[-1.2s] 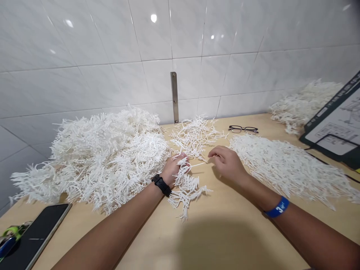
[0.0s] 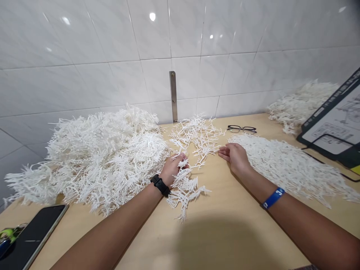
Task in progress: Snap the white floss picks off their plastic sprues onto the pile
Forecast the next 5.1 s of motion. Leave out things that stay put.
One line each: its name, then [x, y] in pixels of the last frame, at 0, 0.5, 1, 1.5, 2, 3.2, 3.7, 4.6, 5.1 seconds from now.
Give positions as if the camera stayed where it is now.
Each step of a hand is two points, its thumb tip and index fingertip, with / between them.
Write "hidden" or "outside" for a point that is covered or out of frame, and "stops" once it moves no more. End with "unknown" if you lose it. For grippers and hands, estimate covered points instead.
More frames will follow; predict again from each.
tangled white floss pick sprue: [184, 187] [185, 188] [187, 190] [187, 190] [189, 192] [197, 188] [202, 198] [202, 207] [199, 215]
left hand: [188, 151]/[186, 159] [188, 152]/[186, 159] [189, 152]/[188, 161] [190, 154]/[190, 162] [197, 161]/[197, 161] [195, 159]/[191, 161] [198, 163]/[196, 168] [205, 176]/[206, 182] [204, 180]/[195, 186]

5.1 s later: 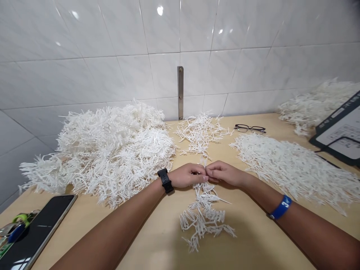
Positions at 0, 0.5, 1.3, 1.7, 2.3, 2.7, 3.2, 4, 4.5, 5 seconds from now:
tangled white floss pick sprue: [204, 213] [206, 203] [206, 200] [206, 202] [206, 205] [206, 205] [204, 210] [202, 214] [205, 202] [204, 200]
left hand: [211, 179]/[201, 184] [210, 169]/[202, 177] [209, 170]/[202, 175] [210, 172]/[204, 175] [212, 178]/[205, 179] [208, 172]/[205, 178] [206, 176]/[199, 180] [202, 177]/[197, 180] [205, 165]/[201, 171] [210, 170]/[204, 168]
right hand: [207, 172]/[216, 181] [207, 160]/[209, 165] [205, 166]/[208, 170] [203, 163]/[212, 176] [202, 169]/[215, 178] [204, 169]/[216, 176] [204, 175]/[216, 180] [207, 175]/[219, 182] [218, 156]/[221, 162] [205, 160]/[207, 171]

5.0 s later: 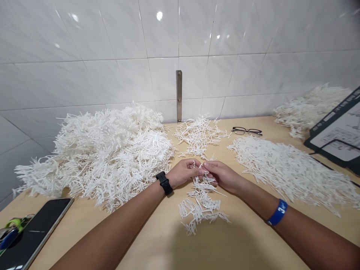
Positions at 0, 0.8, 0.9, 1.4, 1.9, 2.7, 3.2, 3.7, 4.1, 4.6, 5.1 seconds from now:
tangled white floss pick sprue: [202, 202] [203, 208] [203, 209] [203, 205] [203, 203] [202, 209] [200, 214] [198, 215] [194, 201] [196, 195] [195, 197]
left hand: [208, 172]/[202, 170] [208, 180]/[202, 173] [209, 183]/[202, 173] [209, 180]/[204, 174] [208, 173]/[206, 173] [207, 170]/[199, 179] [207, 174]/[198, 181] [203, 174]/[197, 180] [200, 165]/[196, 171] [202, 162]/[198, 167] [204, 164]/[199, 168]
right hand: [204, 162]/[206, 173] [197, 172]/[203, 185] [197, 171]/[205, 185] [201, 172]/[209, 181] [204, 171]/[214, 178] [203, 177]/[212, 183] [206, 179]/[216, 185] [206, 179]/[215, 184] [215, 166]/[223, 173] [215, 167]/[218, 167] [203, 171]/[208, 176]

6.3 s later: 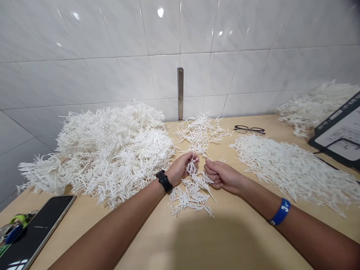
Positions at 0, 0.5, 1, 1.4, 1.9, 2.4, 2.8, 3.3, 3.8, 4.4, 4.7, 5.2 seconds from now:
tangled white floss pick sprue: [192, 188] [195, 188] [194, 193] [193, 194] [191, 195] [198, 197] [198, 197] [194, 188] [196, 190] [195, 193] [194, 201] [197, 203]
small bunch of white floss picks: hidden hidden hidden hidden hidden hidden hidden [210, 159] [211, 161] [206, 173] [205, 180] [208, 176]
left hand: [196, 152]/[197, 161] [203, 161]/[200, 159] [207, 169]/[203, 167] [207, 166]/[200, 171] [208, 167]/[197, 175] [207, 163]/[206, 176] [204, 158]/[200, 174] [193, 150]/[192, 165] [203, 159]/[203, 161] [203, 161]/[201, 166] [205, 165]/[201, 172] [203, 162]/[203, 169]
right hand: [205, 159]/[216, 173] [203, 163]/[204, 171] [199, 168]/[214, 179] [200, 170]/[209, 180] [200, 171]/[211, 182] [202, 164]/[211, 176] [202, 165]/[210, 178] [211, 161]/[216, 174] [211, 159]/[213, 172] [202, 166]/[211, 180] [199, 173]/[210, 186] [202, 169]/[213, 182]

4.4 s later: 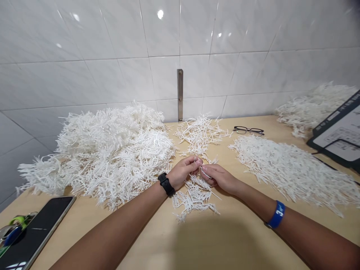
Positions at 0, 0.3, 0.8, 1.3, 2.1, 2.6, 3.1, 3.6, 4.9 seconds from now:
tangled white floss pick sprue: [195, 194] [194, 202] [196, 203] [198, 201] [199, 208] [201, 207] [200, 213] [200, 213] [197, 220]
small bunch of white floss picks: [206, 173] [205, 180] [207, 176] [209, 171] [206, 175] [204, 176] [211, 170] [207, 171] hidden
left hand: [202, 162]/[201, 167] [204, 165]/[200, 173] [203, 163]/[202, 169] [204, 163]/[201, 165] [205, 163]/[202, 170] [201, 161]/[200, 171] [194, 153]/[193, 163] [201, 159]/[202, 168] [185, 137]/[185, 146]
right hand: [202, 167]/[210, 180] [199, 174]/[209, 187] [201, 169]/[212, 182] [204, 163]/[210, 177] [200, 167]/[202, 182] [200, 168]/[210, 179] [206, 165]/[213, 176] [204, 167]/[206, 168] [216, 152]/[227, 163]

